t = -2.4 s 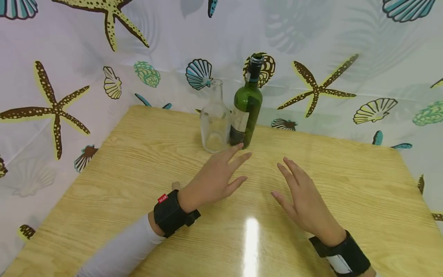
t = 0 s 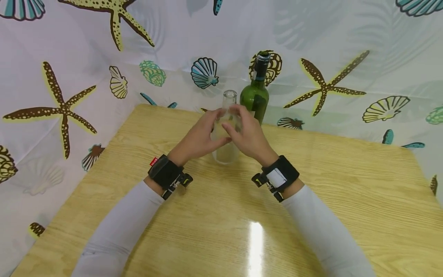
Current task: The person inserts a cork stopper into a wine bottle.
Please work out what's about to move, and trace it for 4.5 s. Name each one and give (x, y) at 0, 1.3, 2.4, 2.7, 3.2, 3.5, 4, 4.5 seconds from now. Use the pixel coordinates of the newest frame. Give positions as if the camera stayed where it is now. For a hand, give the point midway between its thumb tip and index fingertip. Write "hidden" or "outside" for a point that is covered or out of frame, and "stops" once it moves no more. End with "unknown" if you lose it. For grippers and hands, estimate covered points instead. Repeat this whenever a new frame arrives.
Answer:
clear glass bottle: (226, 132) (270, 170) (279, 188) (277, 188) (282, 189) stops
cork stopper: (181, 188) (181, 188) (181, 188) hidden hidden hidden (289, 147) (325, 148)
left hand: (230, 125) (267, 166) (263, 180) (194, 179) (191, 181) (213, 169) (277, 144) (308, 147)
right hand: (228, 117) (268, 160) (279, 178) (276, 178) (280, 180) (280, 182) stops

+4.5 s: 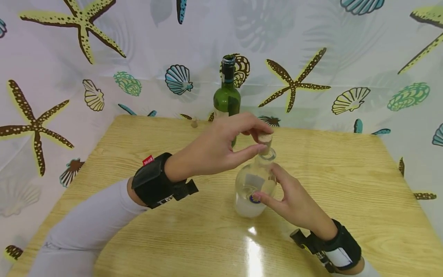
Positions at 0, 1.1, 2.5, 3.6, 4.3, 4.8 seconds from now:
cork stopper: (265, 141) (272, 147) (271, 150) (269, 152) stops
left hand: (268, 142) (277, 150) (275, 157) (276, 152) (273, 157) (272, 155)

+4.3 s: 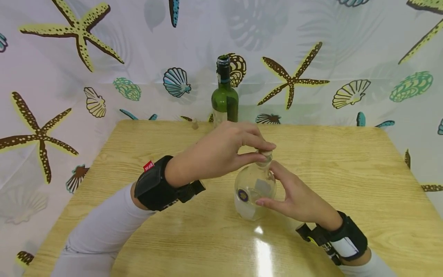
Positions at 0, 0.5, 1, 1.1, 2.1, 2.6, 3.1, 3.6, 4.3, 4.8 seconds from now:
clear glass bottle: (255, 189) (255, 189) (252, 187) (253, 186) (261, 179) (272, 167) (281, 156) (287, 143) (292, 130) (292, 127)
cork stopper: (266, 153) (266, 153) (265, 152) (265, 152) (277, 144) (290, 131) (298, 117) (304, 103) (308, 90) (308, 86)
left hand: (269, 156) (268, 154) (253, 166) (252, 172) (263, 171) (273, 161) (282, 148) (288, 137) (292, 123) (293, 121)
right hand: (256, 179) (255, 180) (253, 176) (253, 179) (261, 173) (273, 164) (282, 151) (291, 139) (296, 127) (296, 123)

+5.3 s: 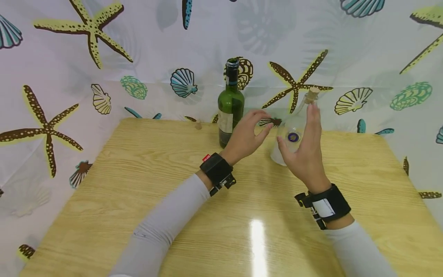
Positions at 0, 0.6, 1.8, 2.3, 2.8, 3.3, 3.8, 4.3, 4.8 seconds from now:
green wine bottle: (231, 108) (231, 108) (234, 114) (238, 121) (241, 130) (244, 142) (249, 154) (253, 166) (254, 168)
left hand: (271, 122) (222, 105) (230, 107) (233, 112) (239, 121) (244, 133) (248, 147) (252, 159) (248, 156)
right hand: (291, 124) (248, 117) (235, 109) (238, 114) (243, 123) (245, 136) (249, 148) (253, 160) (253, 163)

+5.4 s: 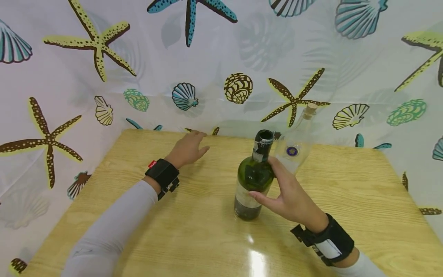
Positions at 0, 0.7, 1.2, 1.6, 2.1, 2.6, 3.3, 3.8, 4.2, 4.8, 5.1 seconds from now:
green wine bottle: (253, 180) (254, 181) (254, 179) (254, 183) (255, 188) (256, 192) (257, 197) stops
cork stopper: hidden hidden hidden hidden (211, 154) (223, 148) (255, 132) (270, 150) (273, 155) (274, 149) (273, 150)
left hand: (210, 141) (208, 140) (210, 143) (214, 146) (217, 155) (233, 155) (257, 133) (274, 145) (279, 154) (282, 152) (278, 155)
right hand: (252, 173) (253, 174) (253, 173) (253, 177) (253, 182) (254, 186) (255, 191) (255, 191) (255, 193) (260, 187) (260, 184)

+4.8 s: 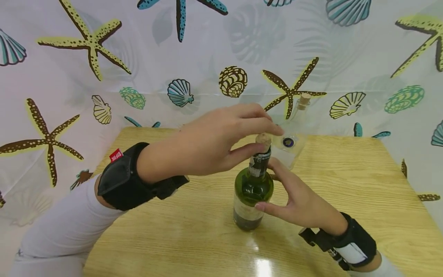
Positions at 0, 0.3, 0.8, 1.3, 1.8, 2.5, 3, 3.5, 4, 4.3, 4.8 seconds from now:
green wine bottle: (253, 192) (253, 191) (251, 192) (252, 192) (252, 192) (252, 192) (252, 192) (251, 192) (251, 190) (246, 178) (241, 158)
cork stopper: (264, 141) (263, 142) (261, 144) (263, 143) (263, 143) (264, 141) (261, 142) (261, 143) (262, 141) (256, 130) (249, 109)
left hand: (272, 144) (268, 147) (267, 149) (269, 147) (269, 149) (270, 146) (267, 148) (248, 161) (247, 180) (244, 171) (239, 151)
right hand: (254, 179) (254, 176) (252, 180) (258, 173) (254, 182) (252, 180) (250, 181) (255, 183) (256, 183) (251, 172) (246, 153)

